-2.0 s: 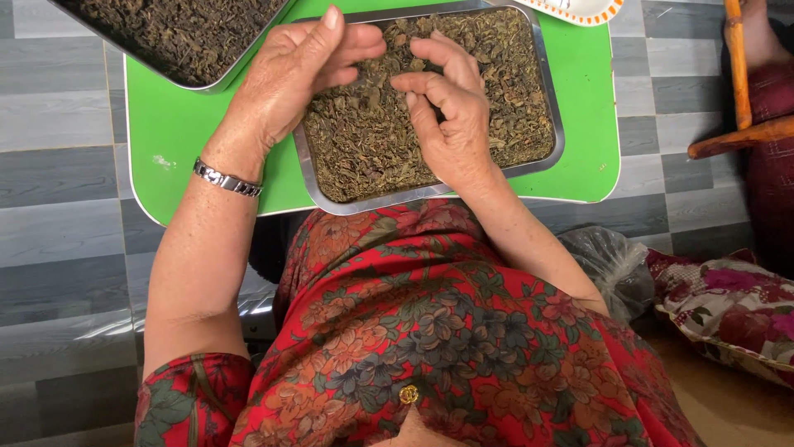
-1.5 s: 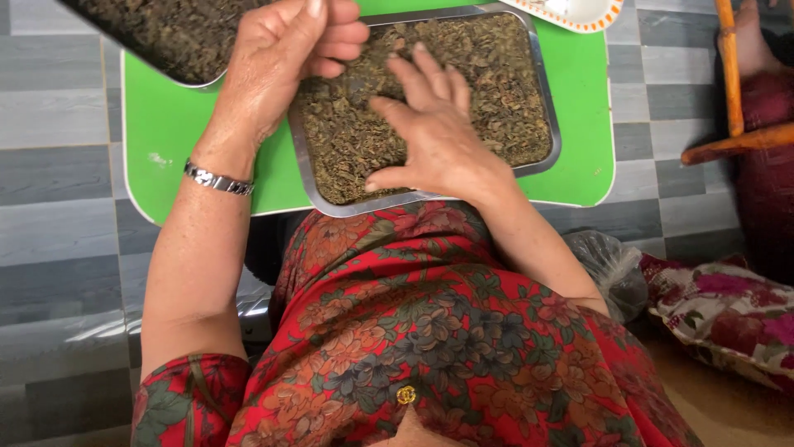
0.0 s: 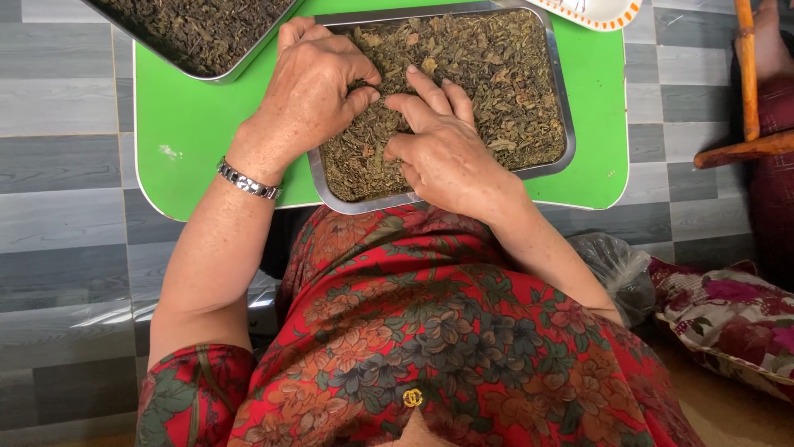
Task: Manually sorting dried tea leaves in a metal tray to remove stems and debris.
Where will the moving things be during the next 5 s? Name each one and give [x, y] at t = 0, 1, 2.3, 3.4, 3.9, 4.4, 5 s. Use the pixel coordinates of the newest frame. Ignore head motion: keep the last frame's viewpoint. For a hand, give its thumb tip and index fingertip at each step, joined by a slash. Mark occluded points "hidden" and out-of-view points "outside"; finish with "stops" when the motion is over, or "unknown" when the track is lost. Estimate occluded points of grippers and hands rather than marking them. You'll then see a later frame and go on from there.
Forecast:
left hand: [376, 99]/[373, 85] [374, 97]/[373, 85] [372, 95]/[370, 82] [363, 89]/[369, 81] [364, 84]/[367, 77] [364, 90]/[367, 75] [365, 81]/[364, 75]
right hand: [409, 164]/[396, 164] [404, 123]/[407, 128] [403, 132]/[408, 129] [393, 124]/[388, 77] [380, 132]/[378, 131] [402, 126]/[405, 126] [394, 129]/[393, 136]

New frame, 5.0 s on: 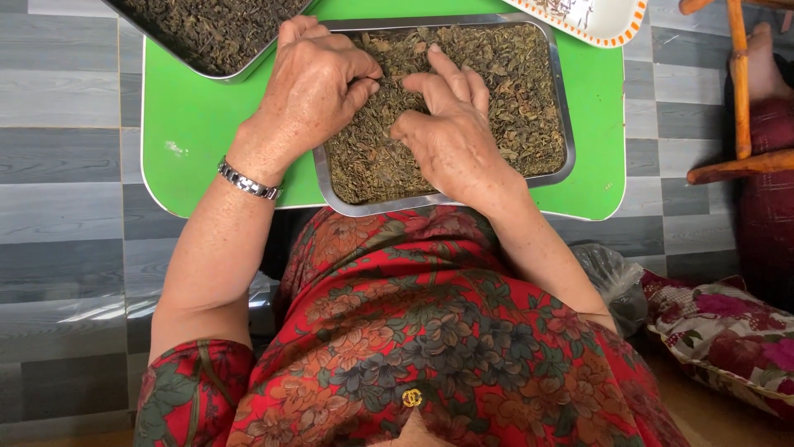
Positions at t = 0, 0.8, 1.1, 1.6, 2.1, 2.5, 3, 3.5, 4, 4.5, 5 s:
left hand: [374, 86]/[374, 79] [374, 87]/[372, 81] [374, 88]/[372, 82] [372, 88]/[372, 82] [371, 87]/[372, 79] [371, 87]/[373, 81] [406, 96]/[403, 89] [422, 114]/[422, 100] [416, 112]/[416, 101] [412, 93]/[412, 97] outside/[272, 34]
right hand: [402, 133]/[401, 141] [422, 139]/[415, 143] [406, 125]/[408, 136] [411, 148]/[413, 150] [399, 142]/[403, 150] [399, 141]/[400, 144] [414, 123]/[421, 119] [418, 110]/[422, 105] [422, 108]/[415, 106] [420, 105]/[413, 98] [411, 102]/[415, 98]

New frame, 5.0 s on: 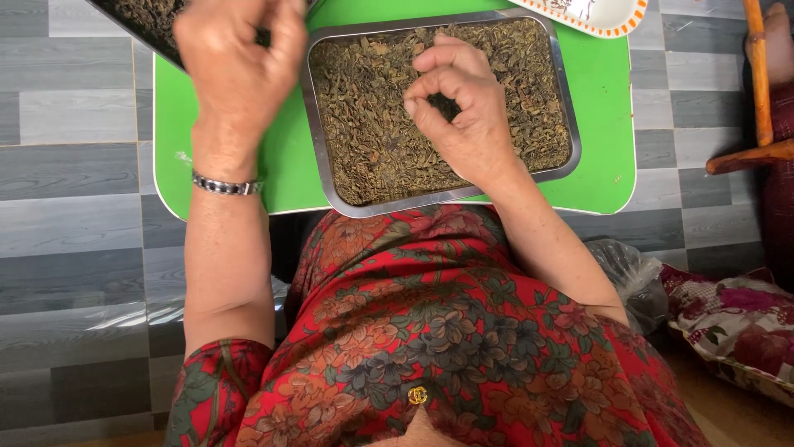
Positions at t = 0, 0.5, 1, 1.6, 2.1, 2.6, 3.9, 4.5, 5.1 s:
left hand: outside/[269, 44] [258, 10]/outside [352, 78]/[342, 52] [345, 74]/[340, 50] [344, 68]/[340, 50] [344, 68]/[340, 52] [347, 73]/[345, 56] [347, 71]/[344, 56] [343, 65]/[340, 56]
right hand: [406, 102]/[410, 99] [361, 185]/[354, 144] [394, 145]/[404, 144] [392, 139]/[397, 139] [401, 161]/[391, 157] [402, 137]/[407, 140] [384, 163]/[350, 167] [381, 151]/[352, 144] [393, 139]/[357, 131]

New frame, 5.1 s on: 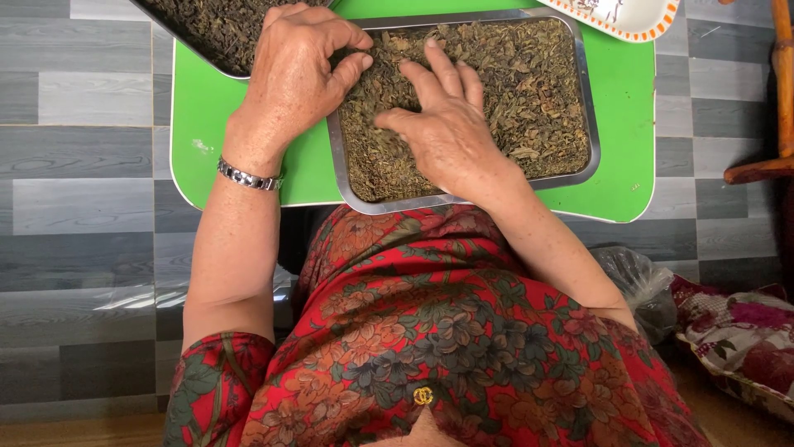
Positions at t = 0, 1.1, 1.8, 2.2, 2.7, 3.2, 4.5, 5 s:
left hand: [366, 59]/[364, 49] [357, 56]/[352, 16] [352, 62]/[344, 12] [357, 86]/[358, 32] [339, 67]/[363, 70] [335, 44]/[361, 39] [357, 65]/[377, 48] [363, 67]/[364, 52]
right hand: [412, 136]/[376, 126] [423, 135]/[392, 136] [436, 102]/[394, 91] [425, 112]/[398, 127] [435, 97]/[382, 60] [428, 75]/[389, 53] [440, 68]/[411, 62] [416, 80]/[397, 32]

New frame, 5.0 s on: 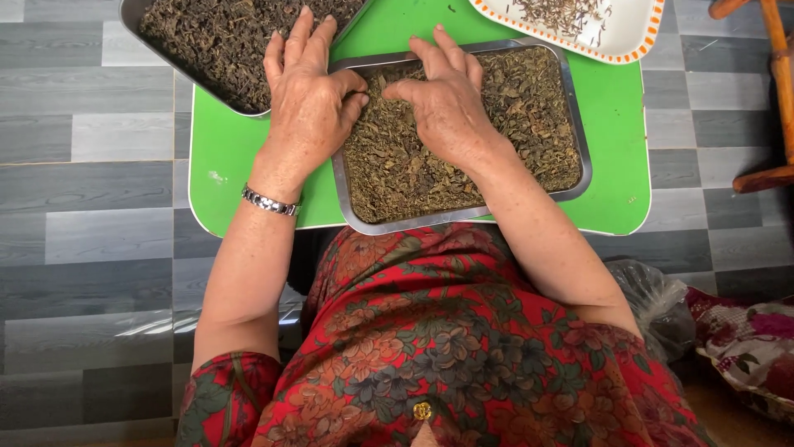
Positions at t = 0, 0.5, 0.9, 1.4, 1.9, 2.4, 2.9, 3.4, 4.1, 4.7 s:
left hand: [361, 99]/[361, 85] [364, 115]/[368, 94] [373, 106]/[375, 114] [382, 102]/[371, 111] [381, 103]/[364, 116] [375, 99]/[363, 104] [365, 107]/[362, 108] [380, 119]/[377, 115] [384, 109]/[370, 113] [381, 107]/[367, 113]
right hand: [410, 108]/[390, 66] [407, 111]/[389, 78] [408, 98]/[395, 112] [405, 100]/[395, 110] [406, 100]/[393, 113] [413, 105]/[393, 109] [402, 111]/[389, 129] [406, 117]/[394, 126] stops

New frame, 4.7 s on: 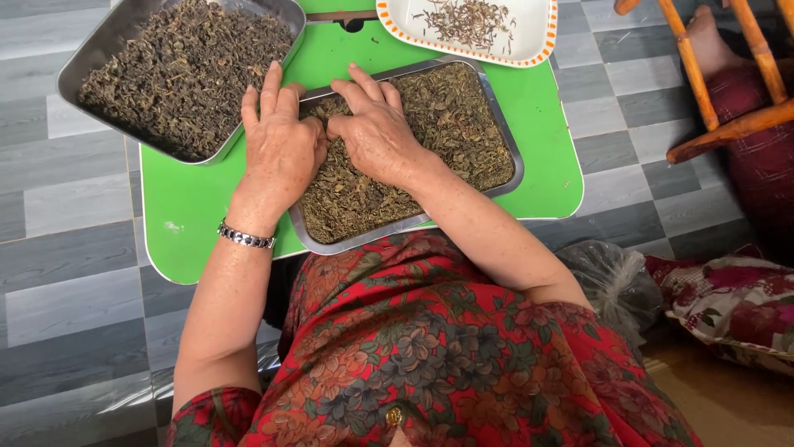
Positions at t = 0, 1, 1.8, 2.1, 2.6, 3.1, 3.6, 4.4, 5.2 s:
left hand: [324, 133]/[311, 141] [318, 124]/[306, 136] [321, 114]/[317, 120] [323, 117]/[314, 104] [313, 114]/[308, 94] [312, 123]/[310, 85] [302, 125]/[303, 78] [260, 92]/[255, 65] [365, 188]/[367, 155]
right hand: [346, 134]/[338, 144] [346, 126]/[333, 135] [315, 124]/[319, 106] [319, 124]/[319, 113] [317, 123]/[317, 114] [320, 119]/[324, 112] [315, 132]/[308, 125] [345, 128]/[338, 125] [400, 167]/[400, 159]

